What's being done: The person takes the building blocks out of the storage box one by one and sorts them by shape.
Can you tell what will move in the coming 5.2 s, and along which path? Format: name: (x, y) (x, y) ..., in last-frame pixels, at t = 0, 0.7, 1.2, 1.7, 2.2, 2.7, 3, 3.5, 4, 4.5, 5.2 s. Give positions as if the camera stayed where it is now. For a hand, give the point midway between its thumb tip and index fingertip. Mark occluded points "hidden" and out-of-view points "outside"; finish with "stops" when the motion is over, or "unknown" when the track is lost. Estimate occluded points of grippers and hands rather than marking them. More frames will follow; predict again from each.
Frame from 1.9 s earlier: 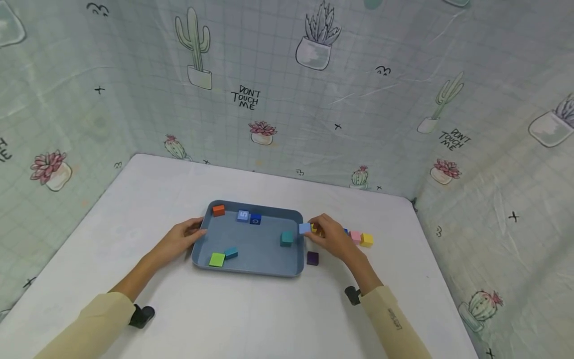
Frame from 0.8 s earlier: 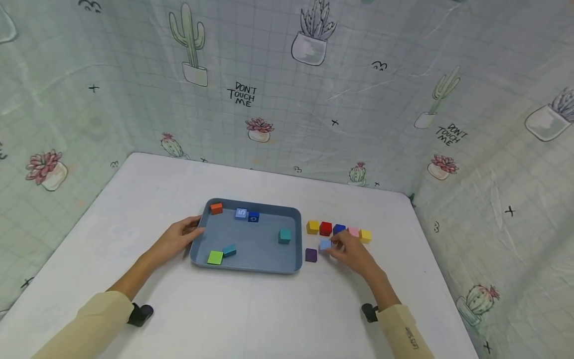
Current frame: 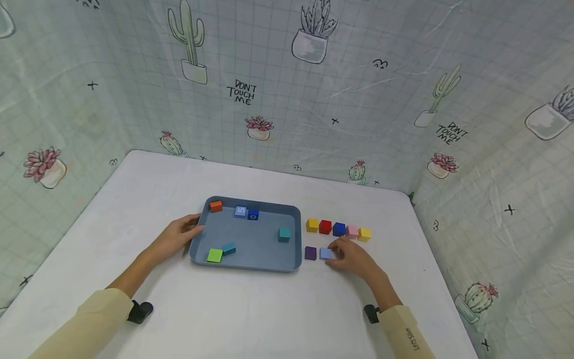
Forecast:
flat dark blue block: (253, 214) (253, 214) (253, 214) (253, 214) (253, 214) (251, 216) (250, 216) (249, 225) (250, 228) (255, 226) (270, 223)
right hand: (325, 257) (307, 239) (283, 228) (265, 217) (254, 210) (250, 215) (248, 218) (247, 227) (251, 228) (255, 228) (271, 227)

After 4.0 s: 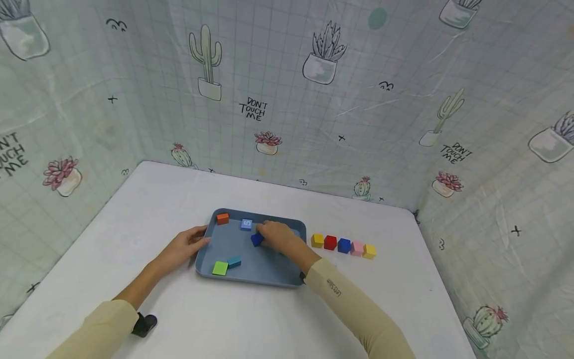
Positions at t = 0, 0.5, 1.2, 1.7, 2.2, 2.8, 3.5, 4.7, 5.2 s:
flat dark blue block: (257, 239) (261, 238) (276, 236) (283, 236) (291, 238) (309, 244) (336, 251) (345, 273) (345, 273)
right hand: (258, 239) (262, 239) (277, 239) (284, 239) (291, 242) (310, 248) (337, 256) (344, 277) (345, 277)

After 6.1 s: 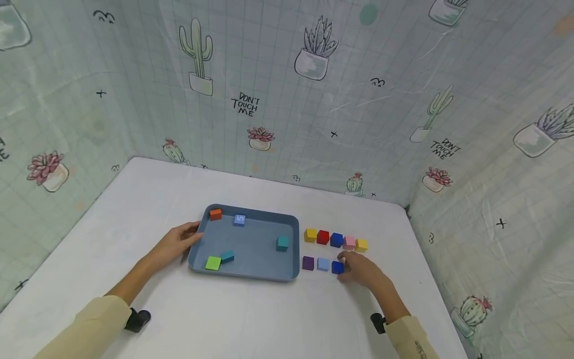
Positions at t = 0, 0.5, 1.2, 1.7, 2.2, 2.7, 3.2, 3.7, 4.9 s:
flat teal block: (227, 256) (227, 256) (227, 256) (227, 256) (227, 256) (226, 261) (239, 259) (242, 259) (276, 244)
right hand: (335, 269) (316, 246) (269, 245) (236, 258) (222, 261) (222, 263) (238, 260) (245, 259) (280, 248)

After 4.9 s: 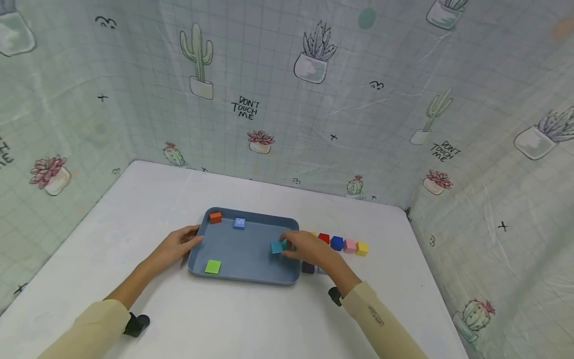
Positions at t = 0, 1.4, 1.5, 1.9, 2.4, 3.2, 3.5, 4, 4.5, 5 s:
flat teal block: (276, 247) (311, 245) (313, 246) (322, 246) (332, 249) (342, 255) (348, 257) (351, 266) (351, 271) (351, 272)
right hand: (279, 251) (314, 249) (316, 250) (325, 251) (335, 254) (344, 259) (350, 261) (354, 270) stops

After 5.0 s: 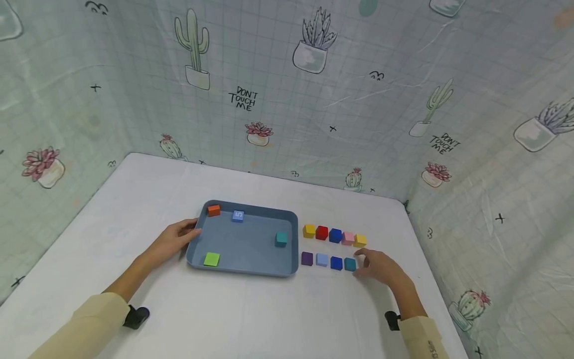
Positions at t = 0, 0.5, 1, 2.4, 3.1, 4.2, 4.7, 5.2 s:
light blue block with white marking: (238, 215) (238, 215) (238, 215) (238, 215) (238, 215) (239, 223) (241, 225) (247, 228)
right hand: (353, 267) (339, 251) (313, 238) (252, 223) (234, 218) (235, 229) (236, 228) (244, 229)

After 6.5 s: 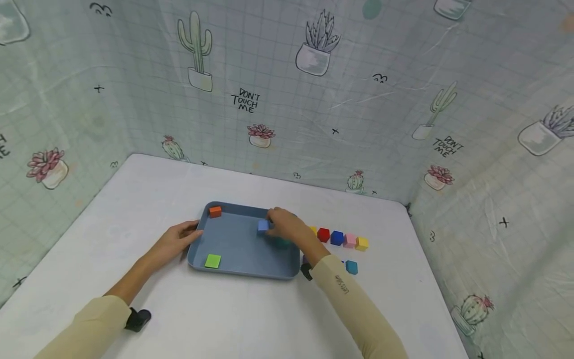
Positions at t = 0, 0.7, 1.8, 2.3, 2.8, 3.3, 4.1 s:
light blue block with white marking: (263, 226) (276, 225) (294, 228) (306, 232) (327, 240) (341, 248) (367, 266)
right hand: (264, 229) (278, 227) (295, 230) (309, 235) (329, 243) (341, 252) (367, 270)

